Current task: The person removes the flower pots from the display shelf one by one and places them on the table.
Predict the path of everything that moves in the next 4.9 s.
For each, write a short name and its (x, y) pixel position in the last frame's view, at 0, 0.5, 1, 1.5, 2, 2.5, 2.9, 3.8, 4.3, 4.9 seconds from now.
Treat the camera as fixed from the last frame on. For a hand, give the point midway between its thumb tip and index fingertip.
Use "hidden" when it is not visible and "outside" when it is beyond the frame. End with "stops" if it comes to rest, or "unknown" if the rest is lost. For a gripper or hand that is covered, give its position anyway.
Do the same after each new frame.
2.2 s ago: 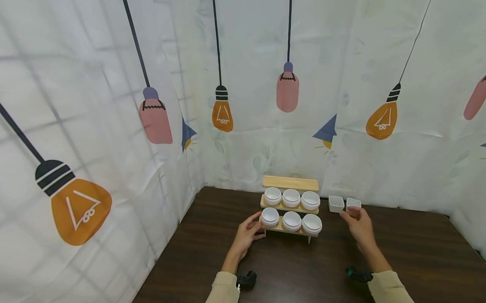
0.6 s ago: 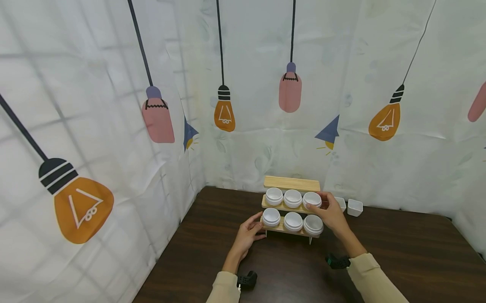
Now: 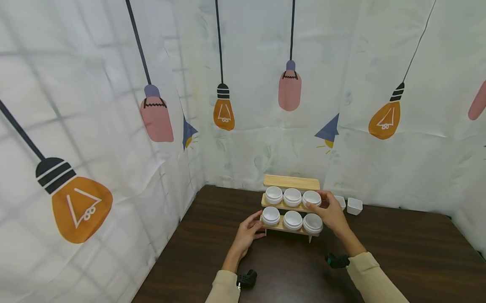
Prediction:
round white flower pot: (311, 199) (311, 199) (312, 200) (314, 200) (315, 201) (318, 202) (321, 202) (326, 203) (332, 205) (336, 208)
right hand: (305, 199) (305, 199) (306, 199) (308, 200) (309, 200) (312, 200) (314, 201) (319, 202) (325, 204) (330, 206)

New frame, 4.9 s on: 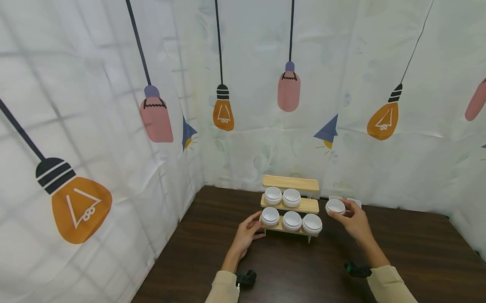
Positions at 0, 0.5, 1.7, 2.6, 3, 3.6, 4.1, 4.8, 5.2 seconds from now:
right hand: (330, 207) (331, 210) (334, 216) stops

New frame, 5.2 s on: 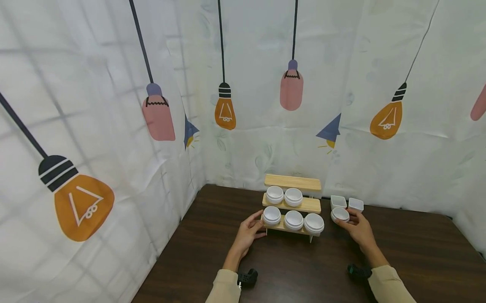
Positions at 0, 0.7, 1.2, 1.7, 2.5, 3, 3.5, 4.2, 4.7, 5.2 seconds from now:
right hand: (337, 217) (345, 218) (339, 209) (317, 200) (297, 196) (291, 196) stops

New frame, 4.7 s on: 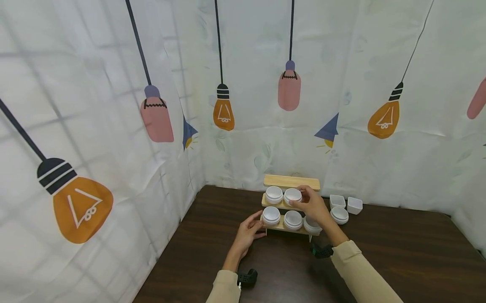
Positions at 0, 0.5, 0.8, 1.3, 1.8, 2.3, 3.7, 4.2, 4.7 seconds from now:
round white flower pot: (292, 197) (293, 197) (294, 198) (295, 199) (303, 198) (306, 199) (318, 203) (323, 206) (327, 208)
right hand: (287, 197) (287, 197) (288, 197) (289, 198) (297, 196) (301, 198) (313, 203) (318, 206) (322, 208)

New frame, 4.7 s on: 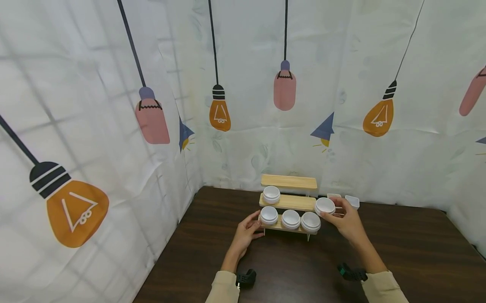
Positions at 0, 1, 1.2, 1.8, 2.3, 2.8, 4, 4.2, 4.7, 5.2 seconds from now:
round white flower pot: (324, 207) (333, 211) (335, 212) (342, 213) (346, 216) (350, 218) (356, 218) stops
right hand: (319, 207) (329, 210) (331, 211) (338, 214) (343, 217) (347, 220) (353, 219) stops

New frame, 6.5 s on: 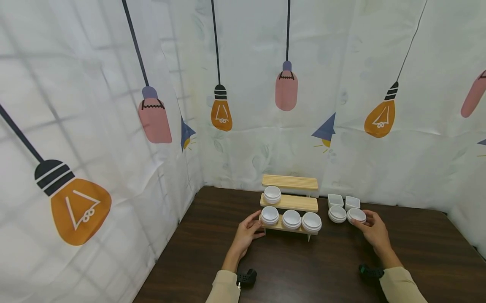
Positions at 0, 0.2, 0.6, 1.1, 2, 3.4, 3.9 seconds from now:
right hand: (354, 217) (354, 217) (353, 217) (355, 217) (355, 216) (301, 200) (284, 196)

